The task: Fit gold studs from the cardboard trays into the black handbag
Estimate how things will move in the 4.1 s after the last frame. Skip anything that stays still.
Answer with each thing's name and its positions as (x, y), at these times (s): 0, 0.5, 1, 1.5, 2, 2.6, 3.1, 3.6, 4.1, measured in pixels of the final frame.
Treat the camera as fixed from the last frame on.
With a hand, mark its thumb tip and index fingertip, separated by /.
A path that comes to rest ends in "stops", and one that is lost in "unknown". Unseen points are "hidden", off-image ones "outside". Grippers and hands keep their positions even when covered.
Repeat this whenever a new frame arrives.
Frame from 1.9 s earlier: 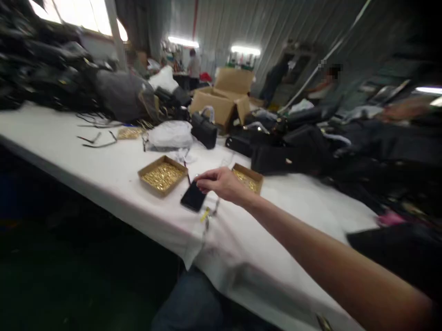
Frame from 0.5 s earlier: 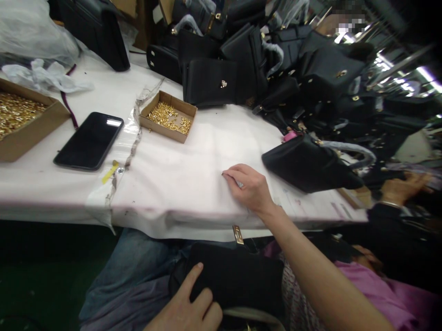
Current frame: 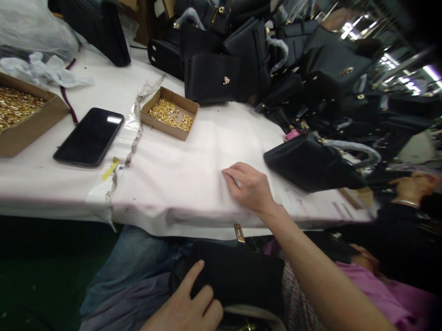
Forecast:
black handbag with beige lining: (233, 281) (235, 285) (237, 293) (237, 297) (234, 294) (230, 289) (227, 291) stops
small gold stud: hidden hidden (235, 189) (220, 295) hidden hidden (190, 290) hidden hidden
left hand: (217, 305)/(204, 318) (221, 309)/(207, 319) (216, 319)/outside (202, 328)/(207, 326) (199, 318)/(216, 301) (189, 310)/(195, 305) (183, 320)/(190, 313) (182, 328)/(189, 318) outside/(189, 311)
right hand: (229, 176)/(221, 174) (227, 170)/(228, 176) (240, 191)/(236, 195) (232, 298)/(224, 303) (216, 306)/(216, 321) (205, 292)/(199, 301) (202, 291)/(194, 299) (202, 297)/(192, 307) (203, 301)/(188, 309)

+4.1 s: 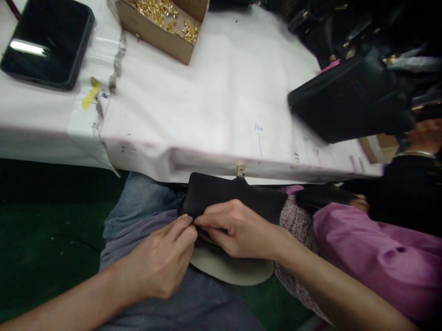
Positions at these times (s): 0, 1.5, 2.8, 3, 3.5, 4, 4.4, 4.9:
black handbag with beige lining: (233, 223) (234, 226) (233, 220) (233, 222) (238, 219) (239, 217) (238, 222) (242, 222)
left hand: (188, 249)/(197, 236) (187, 255)/(198, 245) (158, 212)/(161, 210) (168, 213)/(171, 212) (183, 217)/(188, 213) (188, 218)/(194, 216) (185, 216)/(190, 205) (210, 208)/(197, 225)
right hand: (210, 229)/(196, 234) (206, 227)/(197, 235) (200, 238)/(198, 233) (200, 240)/(198, 233) (209, 233)/(202, 225) (211, 235)/(201, 226) (202, 246)/(200, 240) (210, 246)/(205, 234)

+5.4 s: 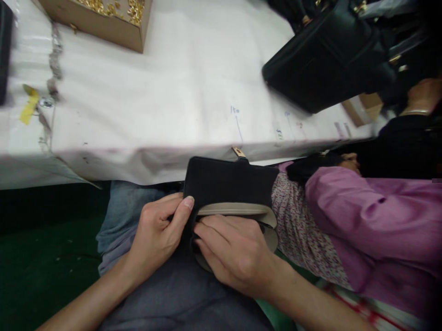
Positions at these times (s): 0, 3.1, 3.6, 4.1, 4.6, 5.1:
black handbag with beige lining: (230, 210) (262, 164) (239, 206) (223, 235) (238, 241) (226, 234)
right hand: (201, 242)/(195, 237) (405, 214)/(411, 194) unknown

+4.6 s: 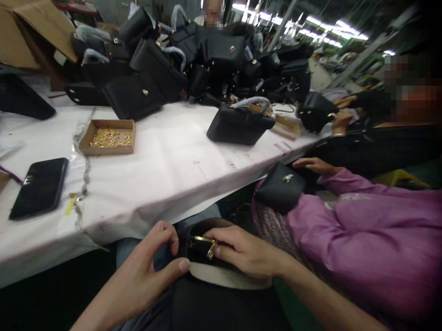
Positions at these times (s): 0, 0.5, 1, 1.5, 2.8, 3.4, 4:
black handbag with beige lining: (221, 285) (219, 284) (223, 280) (224, 279) (213, 292) (213, 289) (215, 286)
left hand: (187, 258)/(175, 257) (183, 246)/(180, 252) (188, 241)/(189, 245) (188, 244)/(190, 247) (185, 266)/(185, 238) (186, 270)/(183, 237) (182, 250)/(187, 238)
right hand: (214, 252)/(204, 252) (194, 254)/(199, 254) (207, 247)/(213, 261) (207, 253)/(198, 259) (186, 253)/(182, 253) (186, 251)/(183, 253) (190, 253)/(184, 252)

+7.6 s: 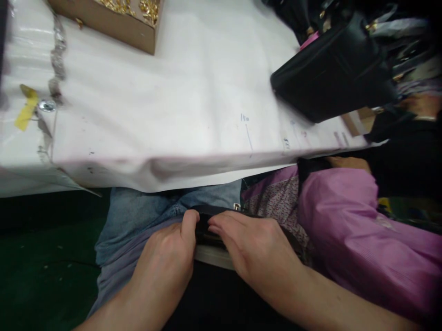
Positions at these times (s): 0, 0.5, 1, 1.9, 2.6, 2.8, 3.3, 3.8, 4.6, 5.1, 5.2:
black handbag with beige lining: (238, 276) (245, 274) (244, 275) (236, 279) (242, 281) (245, 283) (238, 279) (246, 279) (248, 279) (242, 275) (242, 273)
small gold stud: hidden hidden hidden hidden (203, 251) (204, 249) (207, 244) (212, 242) (213, 248) (214, 245) (214, 243)
left hand: (179, 239)/(196, 228) (187, 237)/(199, 220) (187, 240)/(202, 224) (188, 245)/(201, 228) (196, 249)/(209, 250) (196, 248)/(208, 242) (199, 241)/(212, 246) (209, 240)/(216, 259) (207, 246)/(210, 264) (206, 247)/(219, 255) (205, 247)/(218, 254)
right hand: (217, 229)/(210, 231) (203, 222)/(201, 229) (205, 229)/(200, 237) (201, 240)/(203, 245) (210, 251)/(204, 250) (212, 252)/(208, 256) (214, 244)/(213, 248) (218, 242)/(217, 245) (222, 242)/(222, 248) (220, 239)/(226, 243) (223, 240)/(228, 245)

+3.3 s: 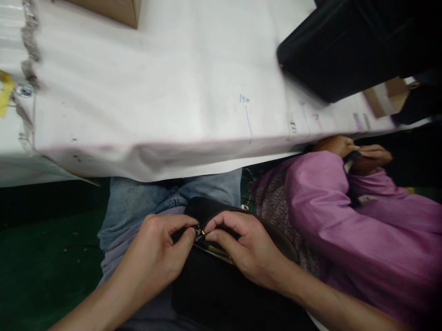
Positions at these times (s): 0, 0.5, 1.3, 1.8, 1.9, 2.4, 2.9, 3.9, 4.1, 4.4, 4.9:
black handbag with beige lining: (231, 268) (240, 269) (242, 269) (237, 264) (236, 262) (233, 261) (227, 262) (226, 259) (224, 259) (225, 258) (233, 253)
small gold stud: (202, 233) (207, 232) (208, 237) (209, 234) (210, 233) (213, 229) (211, 228) hidden hidden hidden hidden
left hand: (194, 230)/(207, 235) (203, 229)/(210, 248) (202, 235)/(204, 253) (201, 236)/(213, 244) (200, 236)/(212, 243) (203, 232)/(212, 237) (210, 246)/(212, 239) (204, 247)/(205, 219) (205, 245)/(207, 219) (194, 232)/(212, 223) (203, 228)/(209, 222)
right hand: (209, 233)/(207, 237) (213, 231)/(212, 235) (218, 231)/(218, 237) (216, 229)/(222, 233) (219, 230)/(223, 235) (224, 240)/(219, 229) (219, 239)/(220, 228) (221, 230)/(220, 222) (220, 228)/(219, 221) (222, 225)/(218, 221) (227, 223)/(223, 224)

